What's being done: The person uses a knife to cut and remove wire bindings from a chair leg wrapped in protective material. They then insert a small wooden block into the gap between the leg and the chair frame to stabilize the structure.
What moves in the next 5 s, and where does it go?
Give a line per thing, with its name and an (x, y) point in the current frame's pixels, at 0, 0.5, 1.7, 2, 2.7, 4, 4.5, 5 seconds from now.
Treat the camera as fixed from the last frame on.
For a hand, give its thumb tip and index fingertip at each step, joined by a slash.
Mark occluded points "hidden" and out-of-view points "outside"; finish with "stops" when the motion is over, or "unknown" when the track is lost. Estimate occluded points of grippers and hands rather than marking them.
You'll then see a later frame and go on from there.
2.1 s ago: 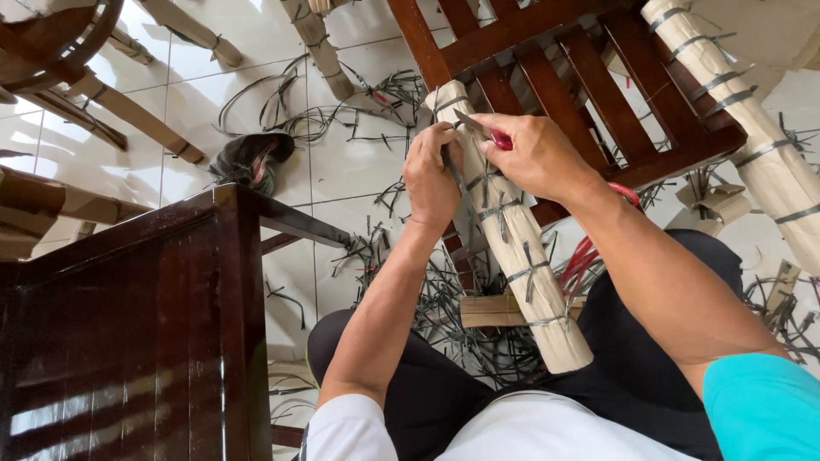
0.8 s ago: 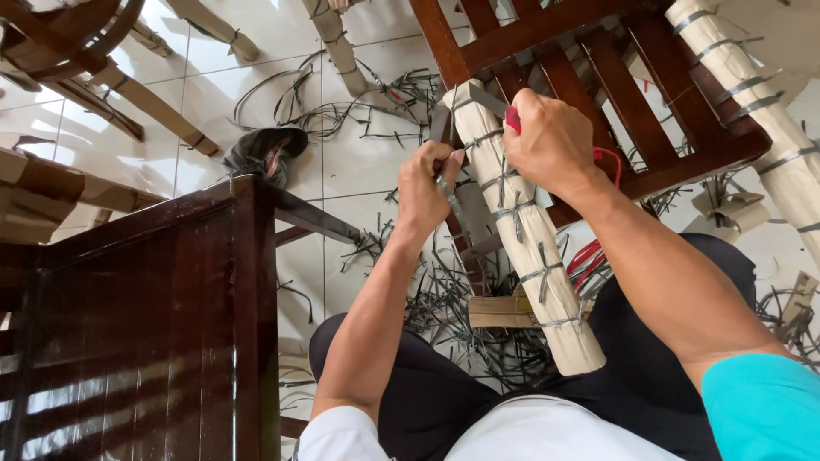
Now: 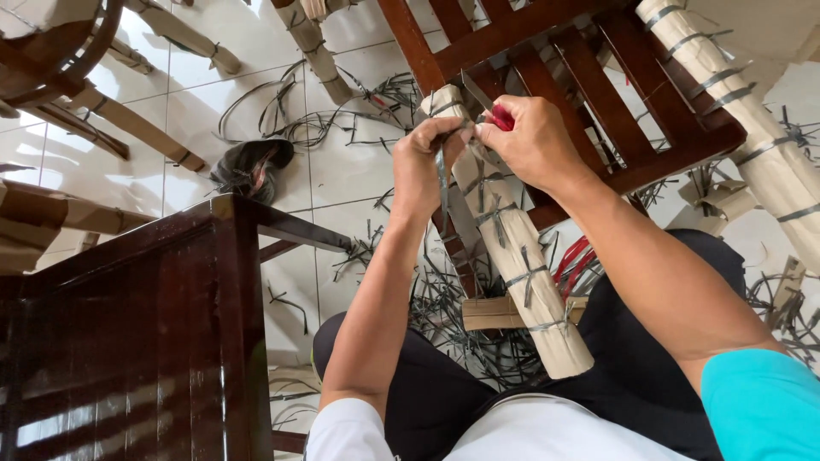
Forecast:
red-handled knife with red ribbon: (496, 114) (511, 111) (471, 130) (467, 138) (486, 122) (483, 130) (500, 146) (472, 113)
grey-black strap length: (442, 173) (487, 147) (450, 137) (441, 144) (460, 140) (468, 155) (430, 175) (454, 197)
left hand: (467, 130)/(463, 123) (464, 135)/(468, 128) (460, 146)/(430, 114) (456, 155)/(424, 111) (447, 143)/(456, 136) (459, 149)/(466, 136) (424, 145)/(431, 136) (455, 158)/(462, 150)
right hand: (479, 132)/(490, 139) (496, 121)/(488, 126) (473, 132)/(468, 134) (472, 142)/(471, 140) (470, 136)/(481, 140) (468, 146)/(480, 146) (499, 160)/(514, 150) (463, 133)/(476, 113)

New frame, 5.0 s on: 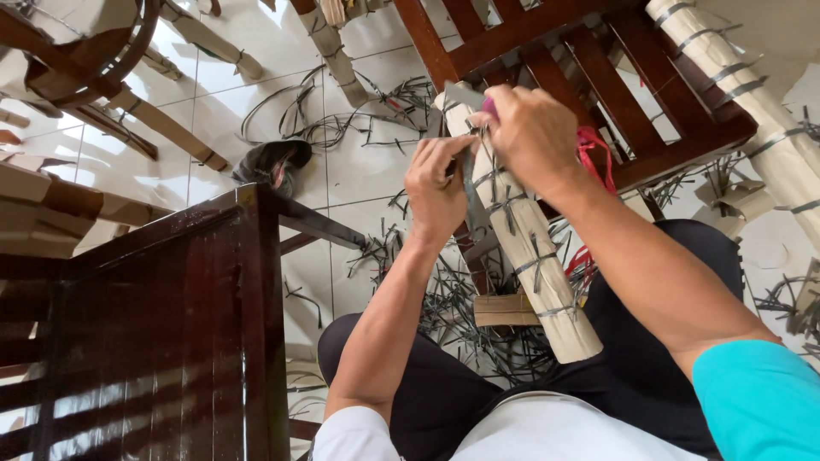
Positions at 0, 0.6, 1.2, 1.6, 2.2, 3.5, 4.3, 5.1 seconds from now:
red-handled knife with red ribbon: (487, 106) (560, 134) (628, 243) (758, 330) outside outside outside outside
grey-black strap length: (468, 186) (444, 215) (482, 324) (507, 394) (573, 447) hidden hidden hidden
left hand: (469, 149)/(477, 139) (455, 179)/(458, 176) (498, 293)/(498, 302) (513, 387)/(524, 392) (560, 442)/(587, 449) (505, 337)/(493, 313) (529, 340)/(542, 322) (488, 343)/(482, 310)
right hand: (478, 125)/(491, 106) (534, 140)/(557, 113) (610, 256)/(636, 253) (723, 331)/(723, 341) outside outside outside outside

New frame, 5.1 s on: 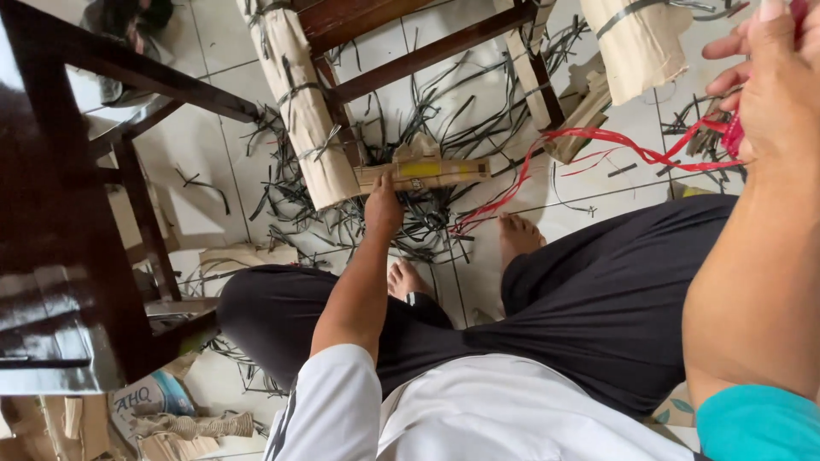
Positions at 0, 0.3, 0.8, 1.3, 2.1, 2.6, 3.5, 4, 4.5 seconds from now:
red-handled knife with red ribbon: (782, 32) (797, 28) (799, 15) (771, 7) (701, 99) (588, 121) (522, 170) (566, 90) (592, 123)
folded cardboard strip with yellow label: (424, 173) (442, 157) (446, 74) (434, 54) stops
left hand: (399, 206)/(389, 173) (405, 172)/(401, 163) (418, 110)/(389, 65) (412, 72)/(385, 41) (432, 84)/(405, 47) (398, 73)/(400, 56) (400, 79)/(398, 48) (400, 79)/(400, 53) (396, 79)/(403, 52)
right hand: outside/(750, 25) (792, 1)/(759, 26) (774, 7)/(745, 37) outside/(733, 28) (687, 64)/(676, 69) (562, 105)/(568, 113) (507, 159)/(501, 169) (551, 78)/(536, 84) (583, 122)/(573, 119)

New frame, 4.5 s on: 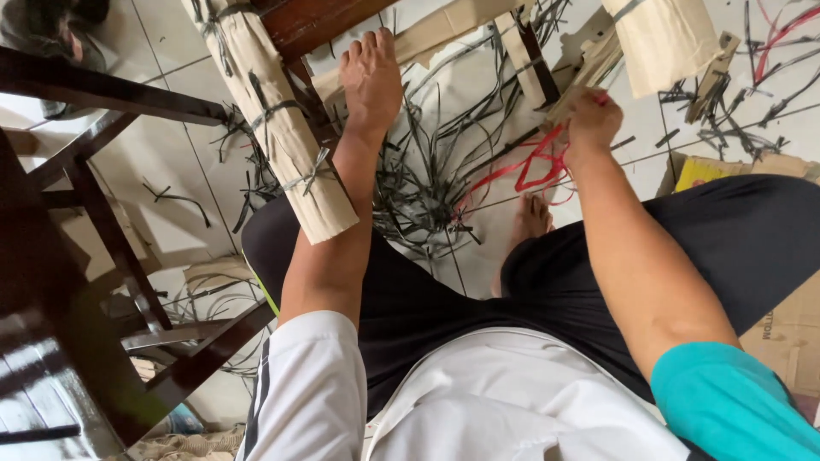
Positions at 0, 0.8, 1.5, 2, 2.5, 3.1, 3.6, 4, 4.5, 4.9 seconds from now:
red-handled knife with red ribbon: (597, 100) (534, 138) (469, 188) (442, 206) (456, 225) (498, 194) hidden hidden hidden hidden
folded cardboard strip with yellow label: (423, 37) (418, 39) (410, 45) (438, 142) stops
bundle of black tying straps: (429, 192) (429, 192) (429, 192) (401, 205) (418, 227) (449, 216) (434, 245) (444, 251) (560, 162) (610, 164)
left hand: (378, 66)/(383, 35) (387, 70)/(377, 30) (372, 68)/(347, 28) (266, 135)/(321, 131) (266, 166)/(363, 190) (230, 170)/(319, 191) (223, 169)/(321, 180) (224, 172)/(328, 188) (216, 169)/(299, 170) (218, 164)/(305, 172)
right hand: (586, 99)/(576, 97) (513, 130)/(505, 128) (440, 192)/(441, 180) (423, 227)/(424, 198) (467, 225)/(465, 231) (506, 201)/(502, 208) (463, 230)/(465, 232) (476, 247)/(481, 253) (636, 124)/(648, 122) (664, 138)/(681, 126)

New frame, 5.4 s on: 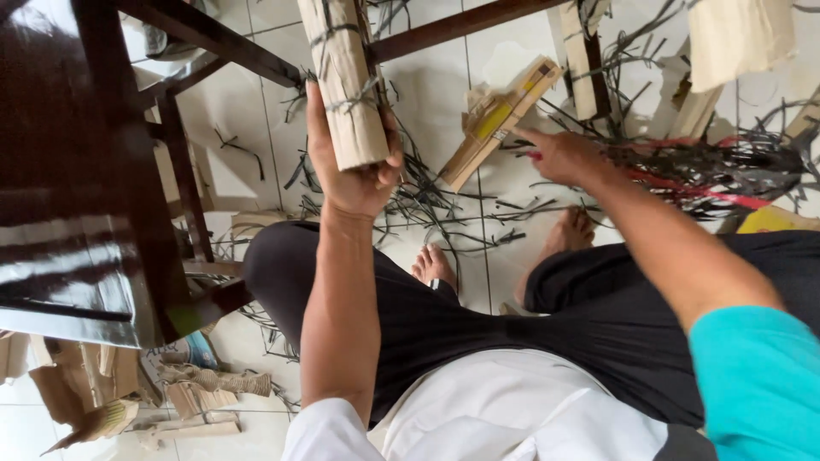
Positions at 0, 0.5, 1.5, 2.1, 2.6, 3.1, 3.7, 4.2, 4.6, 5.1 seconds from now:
red-handled knife with red ribbon: (534, 156) (502, 134) (505, 165) (503, 156) (490, 157) (492, 104) (527, 91) (497, 115) (484, 128) (488, 93)
folded cardboard strip with yellow label: (501, 120) (501, 120) (501, 120) (502, 134) (494, 117) (508, 94) (480, 81) (482, 75) (491, 68) (487, 34)
left hand: (314, 92)/(382, 114) (421, 104)/(444, 118) (462, 196)/(436, 172) (461, 201)/(458, 189) (482, 204)/(471, 195) (445, 145)/(426, 138) (475, 159)/(449, 125) (447, 143)/(439, 120) (435, 136)/(443, 135) (432, 64)/(391, 48)
right hand: (532, 155)/(511, 125) (511, 140)/(510, 140) (510, 161)/(508, 164) (506, 157)/(504, 155) (498, 166)/(494, 164) (487, 124)/(495, 127) (501, 70)/(504, 81) (530, 50)/(510, 84) (534, 55)/(513, 86) (518, 35)/(505, 55)

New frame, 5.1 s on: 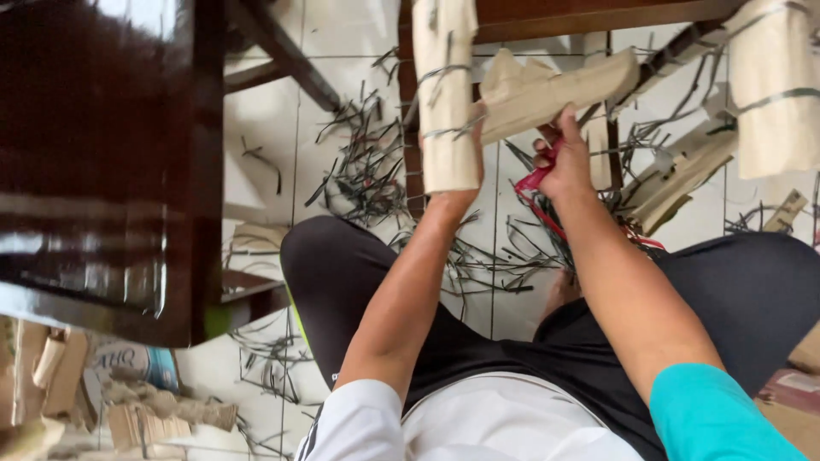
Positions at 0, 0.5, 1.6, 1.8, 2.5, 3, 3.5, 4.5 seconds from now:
red-handled knife with red ribbon: (555, 147) (599, 114) (596, 163) (584, 189) (581, 193) (582, 171) stops
left hand: (490, 115)/(454, 95) (497, 125)/(511, 82) (508, 107)/(517, 78) (505, 108)/(516, 80) (519, 100)/(517, 73) (478, 101)/(485, 62) (484, 107)/(484, 70) (481, 109)/(484, 72)
right hand: (570, 105)/(553, 121) (564, 99)/(556, 112) (579, 158)/(564, 165) (571, 179)/(563, 186) (592, 186)/(590, 172) (469, 218)/(447, 198) (462, 210)/(458, 187) (552, 131)/(551, 122)

